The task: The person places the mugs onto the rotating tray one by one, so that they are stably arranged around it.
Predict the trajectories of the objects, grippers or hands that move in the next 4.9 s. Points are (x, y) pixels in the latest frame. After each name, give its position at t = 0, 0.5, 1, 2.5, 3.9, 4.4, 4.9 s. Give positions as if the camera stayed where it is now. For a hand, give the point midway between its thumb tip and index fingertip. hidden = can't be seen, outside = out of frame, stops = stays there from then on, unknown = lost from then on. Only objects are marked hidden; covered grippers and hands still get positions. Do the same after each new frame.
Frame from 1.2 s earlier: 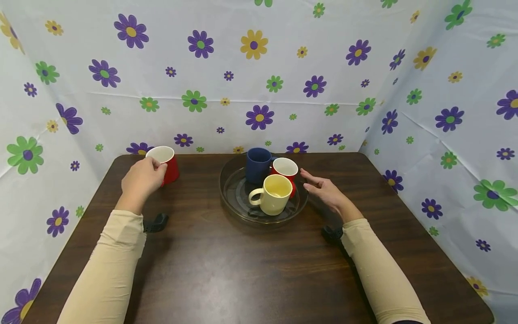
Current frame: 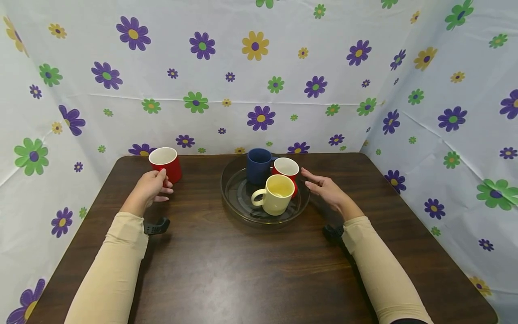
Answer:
large red mug: (166, 165) (168, 169) (172, 166) (180, 161) (187, 162) (193, 162) (200, 163)
left hand: (165, 175) (158, 179) (159, 177) (163, 175) (169, 175) (173, 175) (179, 177)

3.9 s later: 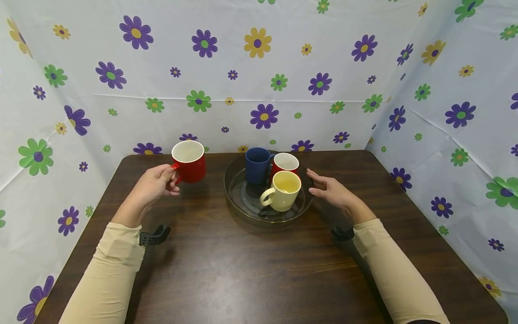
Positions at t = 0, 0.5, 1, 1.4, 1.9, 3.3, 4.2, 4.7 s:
large red mug: (189, 161) (195, 161) (203, 162) (209, 163) (221, 166) (249, 176) (256, 181) (255, 184)
left hand: (172, 174) (176, 175) (182, 176) (187, 177) (198, 178) (226, 183) (235, 185) (234, 186)

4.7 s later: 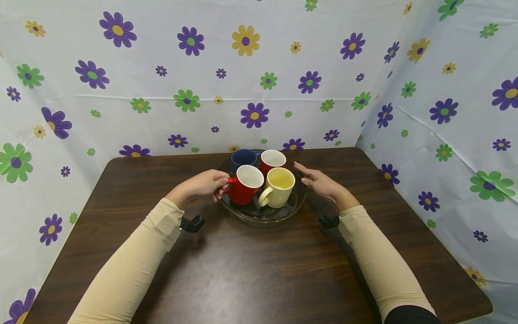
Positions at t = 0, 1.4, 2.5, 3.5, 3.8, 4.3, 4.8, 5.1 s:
large red mug: (247, 184) (247, 186) (248, 187) (249, 189) (250, 189) (254, 191) stops
left hand: (225, 187) (228, 180) (229, 183) (229, 186) (231, 187) (234, 190) stops

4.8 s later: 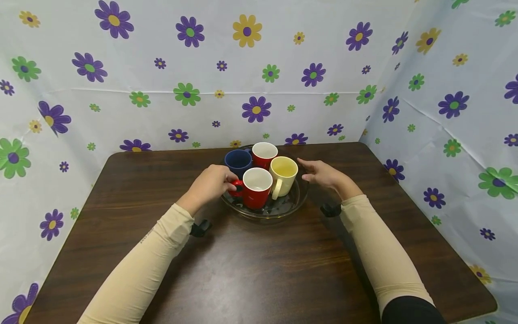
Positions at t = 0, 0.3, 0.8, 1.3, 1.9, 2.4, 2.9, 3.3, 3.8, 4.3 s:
left hand: (237, 187) (237, 188) (240, 189) (243, 189) (244, 190) (235, 185) (229, 171) (231, 174) stops

